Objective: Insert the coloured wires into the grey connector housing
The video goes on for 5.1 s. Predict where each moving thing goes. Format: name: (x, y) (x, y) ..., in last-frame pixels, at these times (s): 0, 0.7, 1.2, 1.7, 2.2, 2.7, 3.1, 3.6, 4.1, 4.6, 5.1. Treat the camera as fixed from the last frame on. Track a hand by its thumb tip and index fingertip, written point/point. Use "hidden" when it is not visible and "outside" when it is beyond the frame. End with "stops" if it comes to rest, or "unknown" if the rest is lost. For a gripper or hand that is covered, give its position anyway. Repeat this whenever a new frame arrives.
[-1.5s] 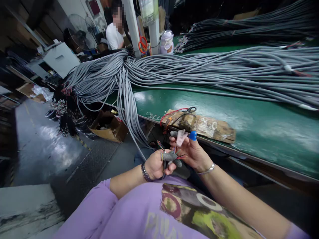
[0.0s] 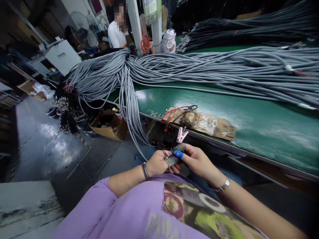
grey cable with coloured wire ends: (168, 155) (162, 149) (165, 147) (170, 146) (169, 150) (170, 147) (168, 150) (168, 146) (167, 147) (172, 156) (166, 149)
left hand: (183, 159)/(178, 165) (171, 149)/(173, 153) (172, 148)/(173, 156) (181, 148)/(181, 158) (181, 153)/(179, 161) (181, 147)/(180, 157) (178, 150)/(179, 159) (177, 146)/(177, 155) (177, 147)/(177, 156) (189, 163)/(181, 169) (179, 151)/(178, 160)
right hand: (174, 152)/(177, 155) (173, 149)/(178, 153) (191, 134)/(180, 142) (189, 127)/(176, 134) (191, 128)/(179, 135) (185, 129)/(179, 133) (188, 127)/(180, 133) (189, 129)/(182, 138) (191, 129)/(180, 136) (174, 153)/(178, 156) (180, 151)/(181, 152)

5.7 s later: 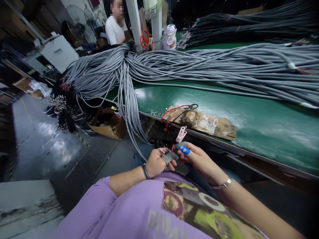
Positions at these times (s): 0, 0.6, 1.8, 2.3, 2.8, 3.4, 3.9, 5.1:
grey cable with coloured wire ends: (166, 151) (167, 152) (167, 146) (170, 145) (168, 147) (168, 145) (167, 145) (169, 150)
left hand: (178, 155)/(175, 161) (179, 155)/(176, 161) (178, 148)/(179, 157) (181, 148)/(180, 156) (179, 150)/(179, 159) (180, 147)/(180, 155) (179, 148)/(181, 157) (182, 155)/(178, 163)
right hand: (178, 147)/(176, 150) (172, 149)/(175, 153) (184, 133)/(179, 140) (187, 129)/(171, 136) (186, 128)/(177, 135) (188, 127)/(179, 133) (187, 127)/(178, 134) (181, 147)/(180, 151)

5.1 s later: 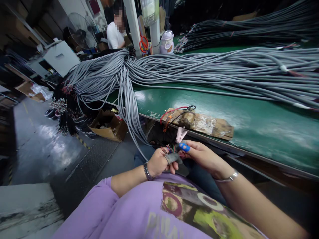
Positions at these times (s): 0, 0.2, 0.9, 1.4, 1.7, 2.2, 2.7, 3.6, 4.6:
grey cable with coloured wire ends: (168, 151) (166, 148) (163, 148) (163, 145) (168, 145) (166, 148) (166, 148) (169, 146) (166, 146)
left hand: (182, 155)/(178, 164) (177, 150)/(176, 160) (174, 151)/(173, 158) (172, 145)/(175, 153) (178, 146)/(181, 153) (177, 150)/(178, 156) (177, 150)/(177, 156) (180, 149)/(180, 154) (175, 149)/(176, 153)
right hand: (180, 148)/(179, 152) (180, 153)/(180, 153) (174, 150)/(178, 152) (188, 132)/(179, 139) (187, 129)/(177, 136) (189, 138)/(178, 146) (190, 132)/(177, 141) (191, 126)/(178, 135) (188, 131)/(178, 138)

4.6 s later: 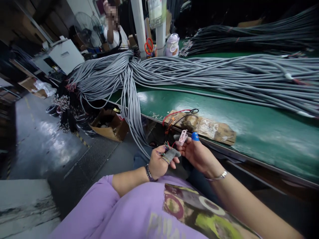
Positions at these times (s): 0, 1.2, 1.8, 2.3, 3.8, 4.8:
grey cable with coloured wire ends: (167, 147) (173, 148) (175, 147) (170, 150) (172, 155) (170, 154)
left hand: (177, 151)/(177, 155) (185, 151)/(183, 156) (186, 150)/(184, 156) (178, 154)/(179, 158) (182, 165)/(175, 163) (180, 158)/(175, 160)

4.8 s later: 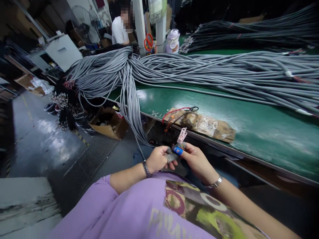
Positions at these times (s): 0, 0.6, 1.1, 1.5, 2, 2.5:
left hand: (179, 156)/(174, 157) (176, 150)/(173, 154) (179, 157)/(175, 161) (179, 158)/(174, 162) (179, 156)/(173, 162) (174, 152)/(170, 157)

